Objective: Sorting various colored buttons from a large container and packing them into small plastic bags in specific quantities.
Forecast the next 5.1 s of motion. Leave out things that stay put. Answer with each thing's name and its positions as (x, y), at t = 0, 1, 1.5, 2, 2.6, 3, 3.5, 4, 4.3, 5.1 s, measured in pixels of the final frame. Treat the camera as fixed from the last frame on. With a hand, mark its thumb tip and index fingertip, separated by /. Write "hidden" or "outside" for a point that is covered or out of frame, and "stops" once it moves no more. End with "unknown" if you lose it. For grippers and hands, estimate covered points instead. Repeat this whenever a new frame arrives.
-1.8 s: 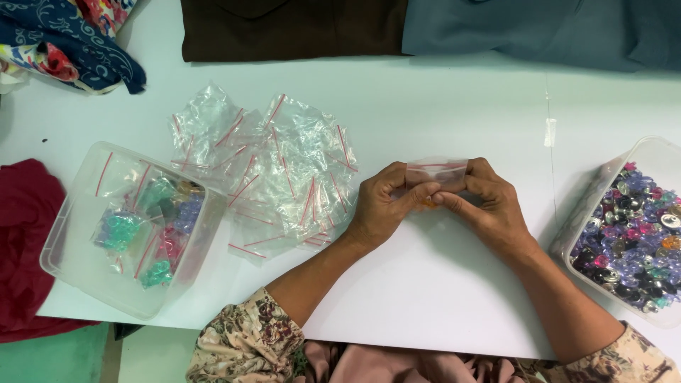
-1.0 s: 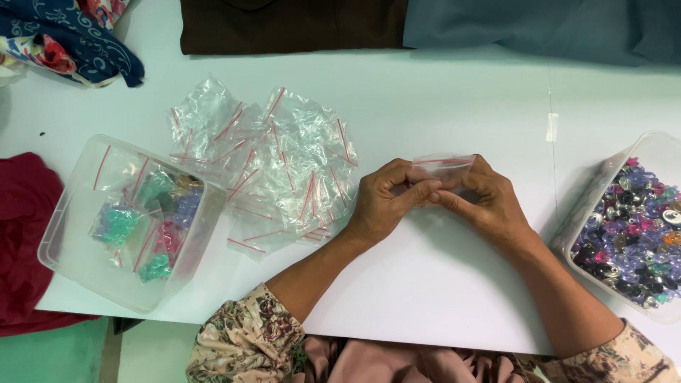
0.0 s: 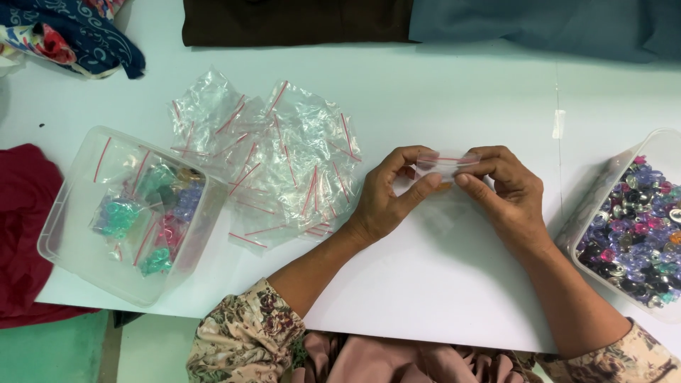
small zip bag of orange buttons: (446, 170) (439, 190) (436, 191) (436, 175) (406, 175) (231, 224) (87, 232) (125, 218) (143, 227) (143, 227)
left hand: (441, 180)/(434, 158) (440, 189)/(436, 187) (428, 177)/(428, 171) (433, 185)/(430, 179) (395, 190)/(400, 175) (215, 233)/(212, 210) (63, 214)/(38, 211) (116, 208)/(105, 198) (128, 210)/(104, 193) (625, 265)/(637, 252)
right hand: (459, 179)/(458, 175) (451, 189)/(448, 185) (423, 206)/(422, 199) (436, 196)/(434, 195) (429, 195)/(427, 168) (252, 224)/(237, 186) (109, 231)/(82, 198) (141, 214)/(114, 198) (188, 200)/(170, 176) (659, 311)/(651, 244)

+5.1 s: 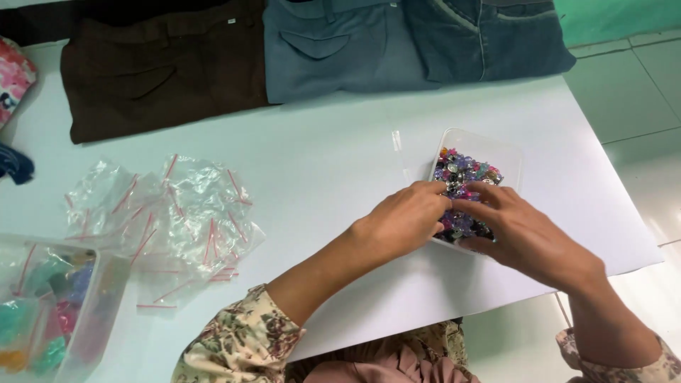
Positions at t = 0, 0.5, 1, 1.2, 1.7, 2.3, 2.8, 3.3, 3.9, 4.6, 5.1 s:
left hand: (434, 225)/(441, 213) (450, 194)/(458, 183) (441, 218)/(446, 195) (445, 221)/(444, 210) (455, 232)/(458, 201) (470, 265)/(462, 216) (452, 227)/(465, 207) (458, 232)/(464, 206) (470, 213)/(471, 199) (476, 214)/(476, 201) (476, 224)/(495, 193)
right hand: (468, 251)/(445, 205) (487, 201)/(473, 165) (493, 249)/(482, 186) (473, 243)/(474, 184) (485, 223)/(468, 179) (479, 242)/(462, 197) (495, 221)/(465, 191) (494, 219)/(469, 188) (495, 217)/(470, 179) (495, 218)/(471, 182) (524, 200)/(503, 176)

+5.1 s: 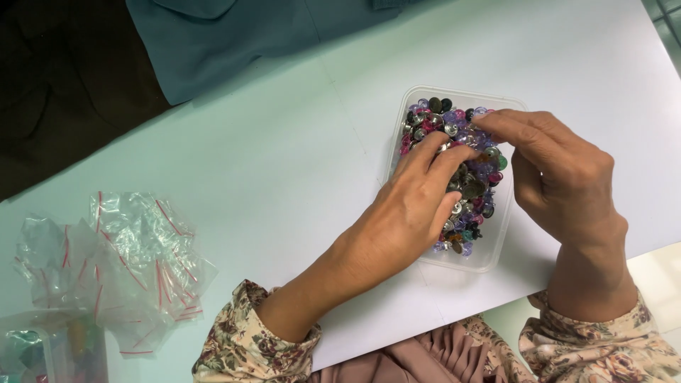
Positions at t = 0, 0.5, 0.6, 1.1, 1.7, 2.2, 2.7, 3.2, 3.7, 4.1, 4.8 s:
handful of mixed buttons: hidden hidden hidden hidden hidden (462, 142) (466, 156) (461, 160) (461, 156) (455, 157) (452, 164)
left hand: (450, 196)/(472, 152) (464, 201)/(444, 141) (458, 197)/(443, 157) (466, 193)/(446, 137) (450, 160)/(431, 125) (439, 148)/(456, 120) (429, 148)/(458, 120) (418, 142)/(448, 118) (425, 161)/(443, 115) (421, 170)/(440, 117) (417, 183)/(453, 134)
right hand: (522, 144)/(487, 120) (489, 162)/(455, 129) (483, 169)/(454, 139) (485, 150)/(447, 123) (458, 131)/(458, 118) (480, 112)/(459, 118) (505, 107)/(472, 117) (507, 120)/(475, 120) (508, 119)/(476, 115) (488, 127)/(466, 111) (520, 107)/(470, 109)

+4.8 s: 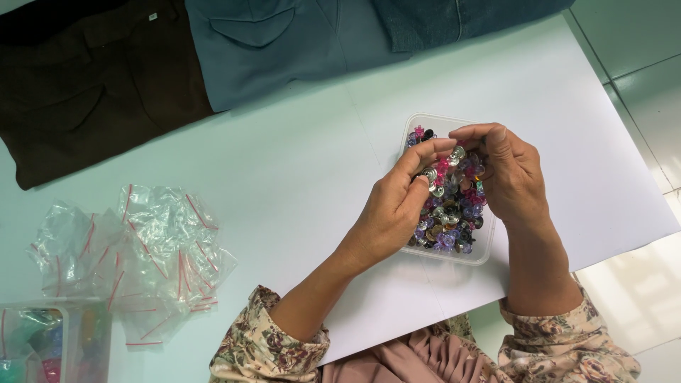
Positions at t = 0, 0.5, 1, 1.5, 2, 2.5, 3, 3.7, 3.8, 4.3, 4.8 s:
round black button: hidden hidden (415, 178) (417, 181) (413, 177) (304, 210) (293, 198) (298, 194) stops
round black button: hidden hidden hidden hidden hidden (330, 208) (303, 197) stops
round black button: hidden hidden hidden hidden hidden hidden hidden hidden (452, 210) (459, 202) (460, 198)
left hand: (419, 181)/(451, 140) (418, 179)/(446, 138) (426, 177)/(434, 143) (430, 189)/(429, 151) (413, 191)/(420, 167) (293, 233)/(289, 201) (282, 218)/(276, 191) (397, 222)/(403, 211) (402, 219)/(404, 217) (405, 218)/(407, 205) (414, 220)/(413, 207)
right hand: (501, 128)/(459, 131) (475, 155)/(449, 146) (459, 145)/(451, 146) (439, 184)/(439, 172) (441, 175)/(435, 165) (314, 226)/(302, 224) (284, 216)/(269, 210) (446, 220)/(437, 206) (467, 218)/(457, 201) (467, 213)/(461, 197) (463, 212)/(463, 197)

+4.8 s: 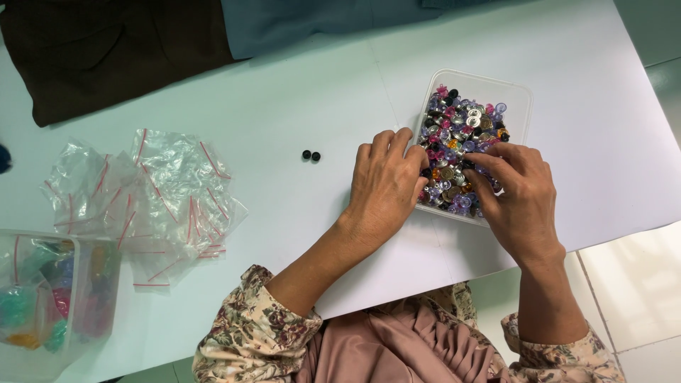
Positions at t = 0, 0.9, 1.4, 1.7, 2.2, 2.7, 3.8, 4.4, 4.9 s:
round black button: (426, 172) (317, 193) (313, 184) (302, 188) (312, 188) stops
round black button: (468, 164) (316, 193) (318, 185) stops
round black button: hidden hidden hidden hidden hidden hidden (363, 209) (328, 211) (322, 207)
left hand: (420, 179)/(420, 165) (293, 210)/(284, 200) (290, 199)/(282, 188) (287, 197)/(280, 185) (421, 125)/(422, 118) (442, 89)/(442, 88) (293, 226)/(285, 214) (299, 220)/(290, 213) (301, 219)/(289, 206)
right hand: (470, 174)/(471, 158) (305, 202)/(299, 193) (301, 196)/(296, 183) (305, 197)/(293, 179) (476, 108)/(465, 98) (471, 81)/(467, 81) (346, 220)/(342, 207) (308, 216)/(301, 210) (311, 214)/(303, 205)

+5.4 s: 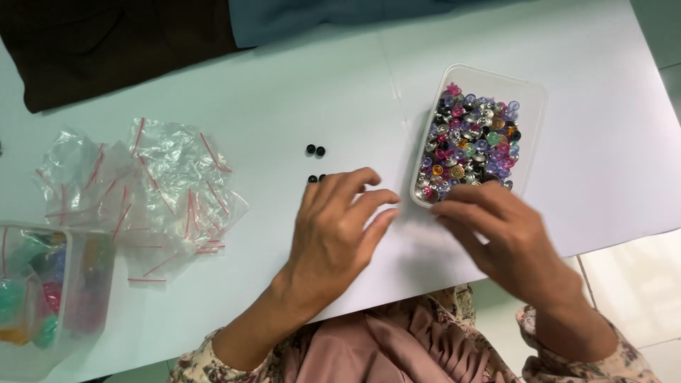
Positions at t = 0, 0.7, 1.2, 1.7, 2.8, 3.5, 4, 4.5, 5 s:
round black button: hidden hidden (472, 190) (301, 126) (304, 128) (307, 135) stops
round black button: hidden hidden hidden (300, 147) (305, 129) (318, 135) stops
left hand: (390, 212)/(391, 196) (485, 189)/(487, 181) (463, 194)/(459, 178) (298, 134)/(294, 122) (301, 136)/(299, 122) (386, 192)/(393, 172) (482, 139)/(482, 131) (481, 150)/(485, 138) (365, 221)/(364, 208)
right hand: (443, 219)/(437, 209) (509, 207)/(506, 194) (509, 192)/(505, 180) (305, 148)/(297, 140) (314, 133)/(301, 120) (450, 205)/(446, 188) (508, 149)/(518, 136) (505, 151)/(511, 136) (404, 217)/(395, 207)

